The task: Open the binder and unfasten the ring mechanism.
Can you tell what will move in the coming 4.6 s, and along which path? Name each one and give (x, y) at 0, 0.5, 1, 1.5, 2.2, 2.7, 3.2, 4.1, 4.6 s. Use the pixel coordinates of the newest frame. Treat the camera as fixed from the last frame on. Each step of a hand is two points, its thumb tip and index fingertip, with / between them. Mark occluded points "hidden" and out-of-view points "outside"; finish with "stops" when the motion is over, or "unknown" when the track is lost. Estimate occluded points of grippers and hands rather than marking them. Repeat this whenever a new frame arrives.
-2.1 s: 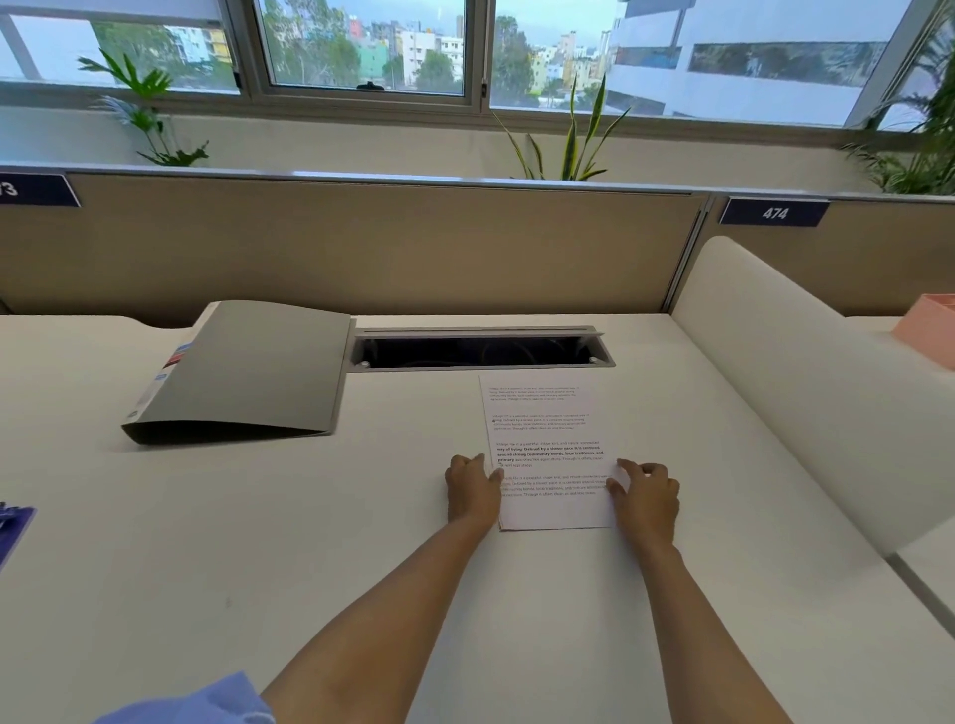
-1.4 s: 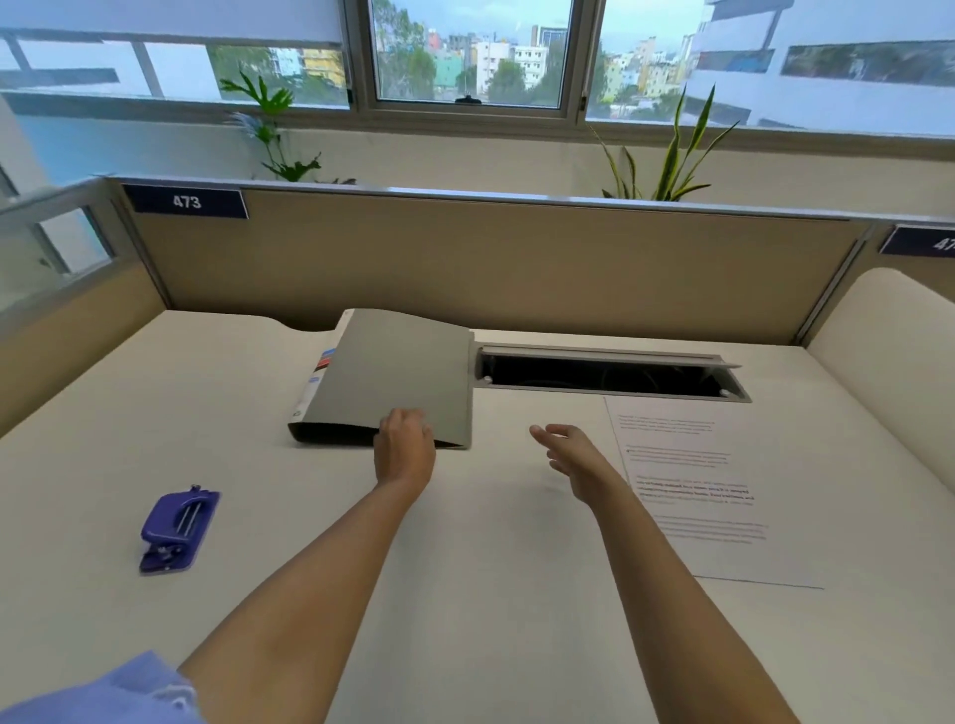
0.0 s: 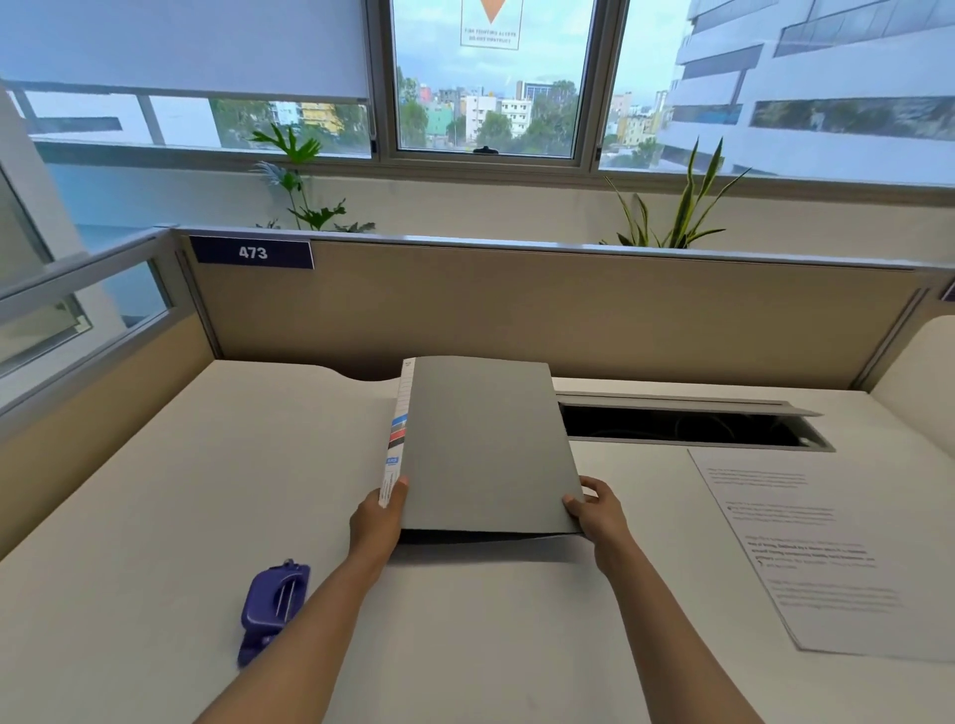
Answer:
grey ring binder: (480, 448) (556, 524) (624, 629) (636, 649) (606, 637) (535, 656) (525, 622) (548, 589) (550, 590)
left hand: (401, 476)/(395, 483) (461, 561)/(450, 571) (518, 673)/(500, 675) outside/(581, 630) (528, 675)/(502, 618) (359, 625)/(211, 629) (453, 616)/(469, 558) (531, 605)/(528, 607) (555, 651)/(541, 647)
right hand: (566, 499)/(574, 483) (661, 584)/(664, 559) (734, 686)/(728, 652) (764, 707)/(755, 672) (734, 687)/(708, 653) (690, 687)/(677, 654) (715, 682)/(699, 651) (583, 622)/(577, 597) (557, 605)/(560, 616)

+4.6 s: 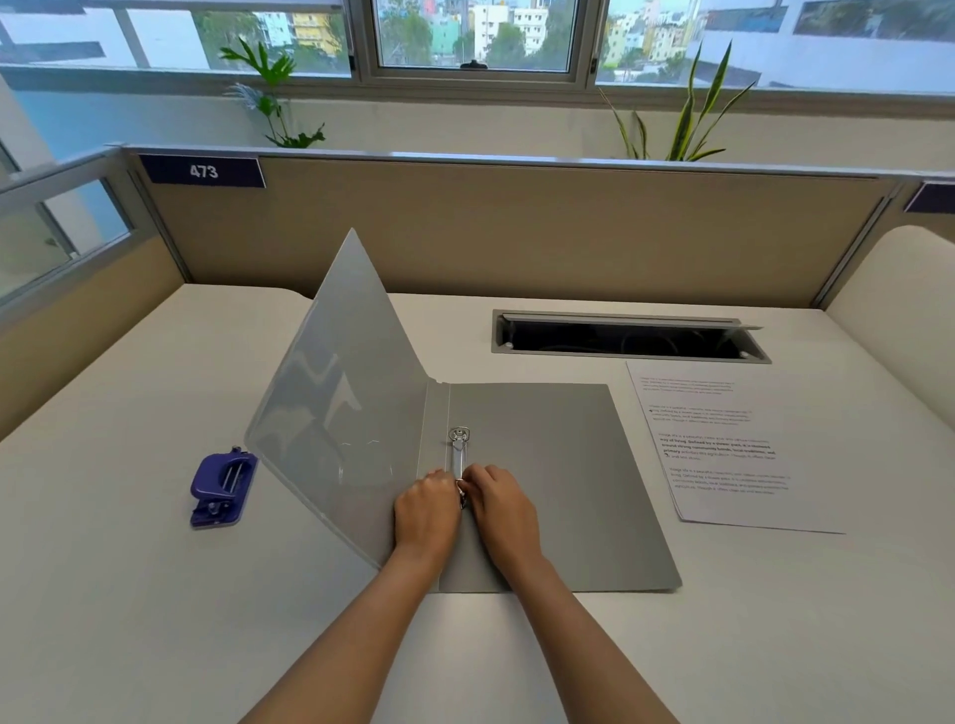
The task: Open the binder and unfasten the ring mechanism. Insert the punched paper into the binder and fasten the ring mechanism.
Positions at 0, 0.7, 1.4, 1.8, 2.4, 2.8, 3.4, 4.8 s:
stack of printed white paper: (722, 442) (722, 442) (722, 442) (722, 442) (722, 442) (721, 442) (721, 442) (542, 399)
left hand: (464, 518)/(450, 514) (447, 474)/(444, 481) (463, 469)/(464, 472) (488, 472)/(468, 473) (510, 484)/(472, 467) (513, 483)/(473, 468) (514, 483)/(475, 466) (482, 471)/(472, 482)
right hand: (466, 480)/(470, 491) (479, 488)/(473, 492) (529, 488)/(528, 470) (592, 485)/(598, 466) (751, 464)/(790, 460) (769, 488)/(836, 489) (768, 486)/(814, 480) (601, 467)/(606, 453)

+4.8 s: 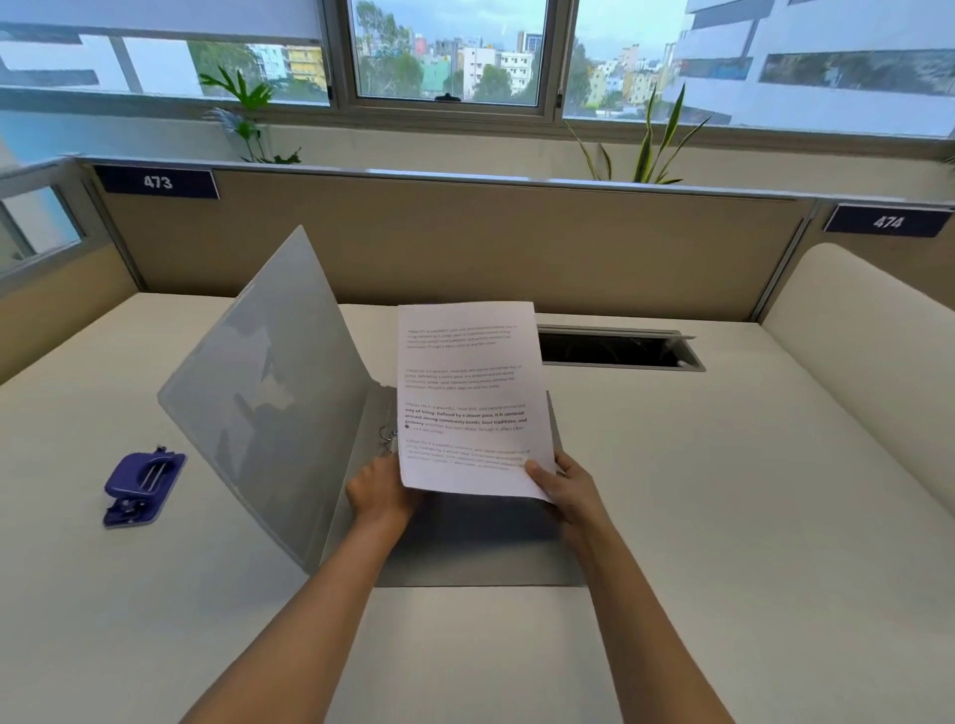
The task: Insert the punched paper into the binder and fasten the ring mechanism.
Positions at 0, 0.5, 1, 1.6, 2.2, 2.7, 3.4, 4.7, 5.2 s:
stack of printed white paper: (473, 400) (467, 414) (483, 427) (469, 438) (464, 443) (468, 455) (468, 462) (472, 474) (470, 480)
left hand: (407, 469)/(398, 481) (391, 434)/(402, 437) (399, 441)/(402, 435) (385, 456)/(391, 470) (390, 471)/(394, 479) (402, 491)/(395, 489) (389, 478)/(393, 472) (402, 440)/(401, 435) (398, 454)/(394, 430)
right hand: (522, 463)/(532, 452) (519, 474)/(526, 458) (524, 474)/(526, 455) (513, 475)/(518, 457) (510, 478)/(511, 461) (512, 482)/(510, 465) (508, 449)/(508, 451) (518, 476)/(528, 458) (524, 479)/(544, 449)

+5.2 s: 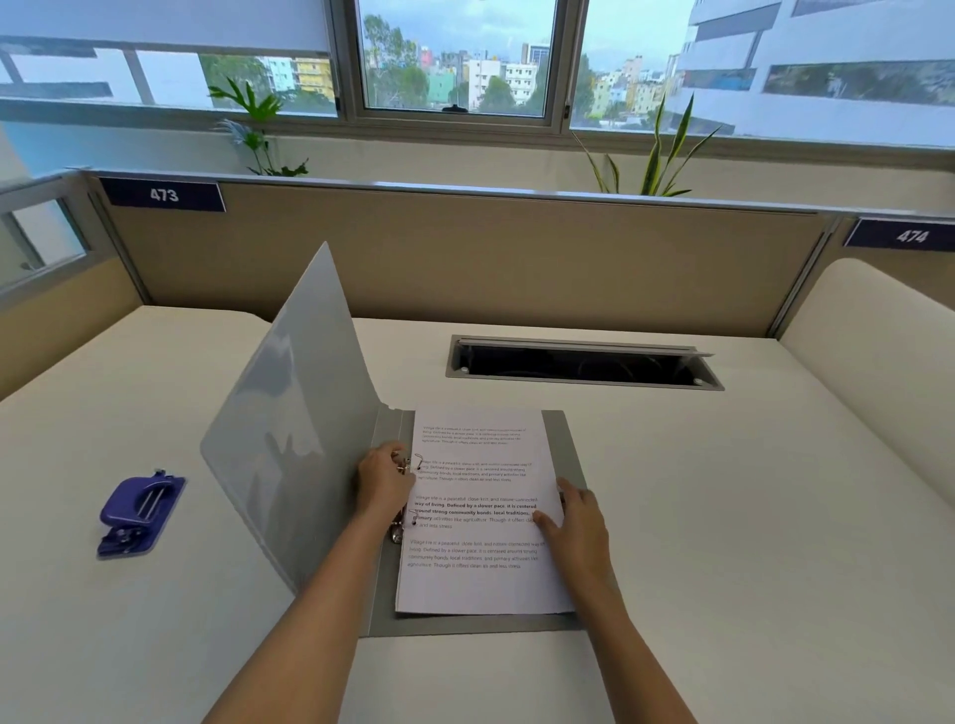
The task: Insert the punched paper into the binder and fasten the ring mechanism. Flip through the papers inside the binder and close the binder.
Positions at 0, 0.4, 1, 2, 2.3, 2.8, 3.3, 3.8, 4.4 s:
grey ring binder: (391, 485) (392, 494) (389, 503) (391, 497) (385, 498) (378, 499) (361, 509) (380, 501) (380, 501)
stack of printed white paper: (482, 508) (484, 509) (484, 509) (484, 509) (484, 509) (472, 510) (439, 508) (421, 490) (430, 502)
left hand: (407, 479)/(402, 452) (381, 494)/(393, 511) (378, 515)/(385, 524) (376, 513)/(385, 532) (363, 507)/(375, 520) (384, 502)/(396, 507) (391, 476)/(402, 483) (429, 442)/(444, 454) (442, 455)/(454, 463)
right hand: (539, 507)/(560, 474) (461, 505)/(464, 487) (413, 518)/(412, 512) (407, 518)/(406, 510) (491, 521)/(541, 501) (501, 552)/(569, 536) (513, 526)/(517, 514) (441, 488)/(437, 448) (425, 473)/(454, 455)

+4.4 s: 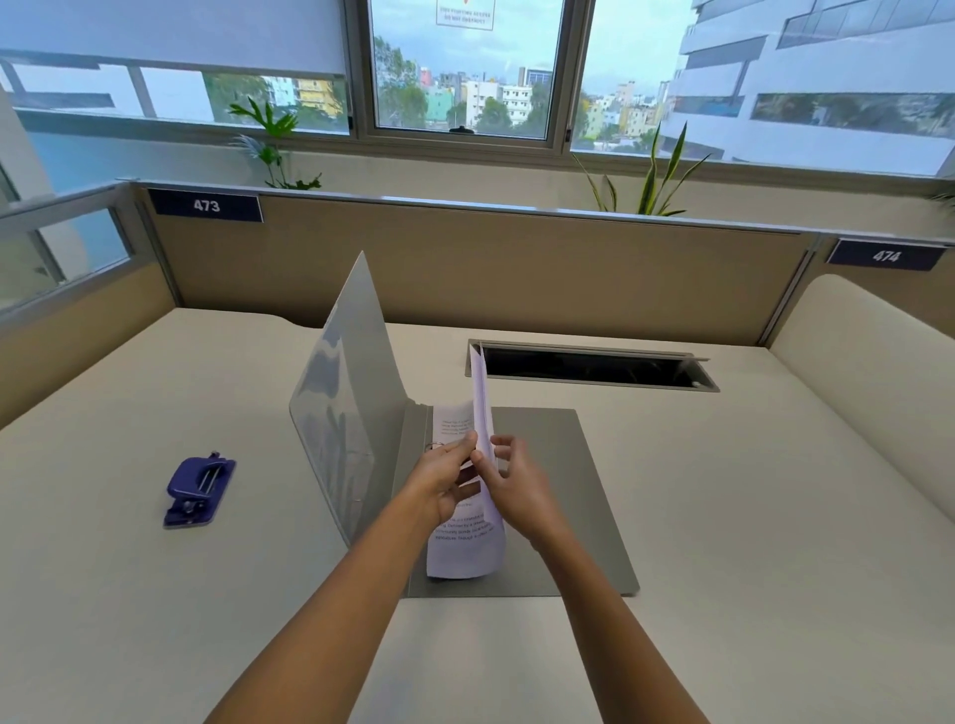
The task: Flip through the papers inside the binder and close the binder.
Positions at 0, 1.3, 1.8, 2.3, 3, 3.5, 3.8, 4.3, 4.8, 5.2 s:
grey ring binder: (424, 478) (445, 489) (482, 499) (482, 497) (484, 493) (492, 485) (492, 485) (492, 487) (485, 493) (483, 495)
stack of printed white paper: (470, 475) (486, 478) (515, 489) (519, 491) (519, 493) (529, 478) (532, 476) (528, 487) (518, 492) (515, 494)
left hand: (479, 436)/(487, 445) (343, 453)/(343, 459) (364, 479)/(370, 489) (434, 469)/(461, 444) (471, 478)/(485, 465) (515, 448)/(530, 459) (500, 438)/(512, 452) (416, 427)/(409, 427) (375, 450)/(369, 445) (370, 460)/(365, 439)
right hand: (468, 448)/(488, 436) (623, 514)/(614, 490) (668, 523)/(663, 499) (671, 523)/(664, 495) (638, 532)/(658, 507) (534, 482)/(534, 448) (499, 470)/(499, 445) (609, 495)/(629, 470) (610, 516)/(645, 499) (605, 526)/(659, 518)

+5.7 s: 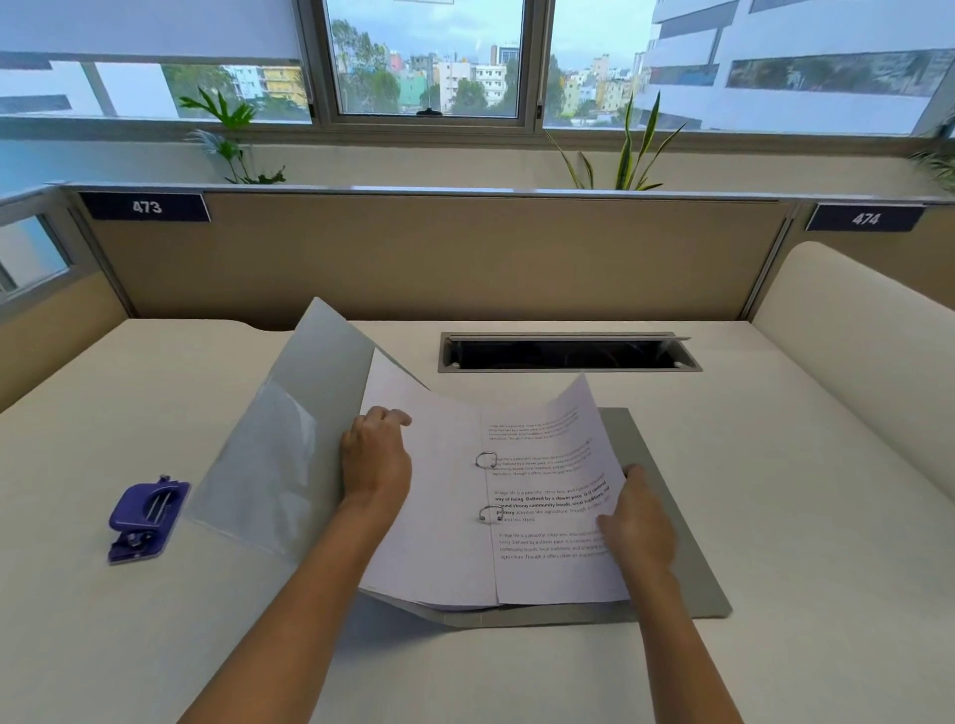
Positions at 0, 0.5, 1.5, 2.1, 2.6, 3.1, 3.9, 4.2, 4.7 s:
stack of printed white paper: (489, 496) (466, 484) (454, 481) (447, 481) (450, 484) (448, 485) (438, 489) stops
left hand: (378, 438)/(401, 412) (483, 424)/(492, 440) (483, 428)/(498, 435) (479, 431)/(501, 431) (484, 431)/(502, 430) (467, 430)/(476, 436) (464, 462)/(491, 461) (466, 467)/(495, 458) (482, 462)/(503, 452)
right hand: (609, 511)/(620, 483) (522, 448)/(515, 416) (478, 439)/(497, 415) (481, 435)/(504, 411) (497, 434)/(503, 412) (457, 492)/(497, 438) (469, 502)/(477, 431) (475, 489)/(484, 428) (476, 485)/(489, 425)

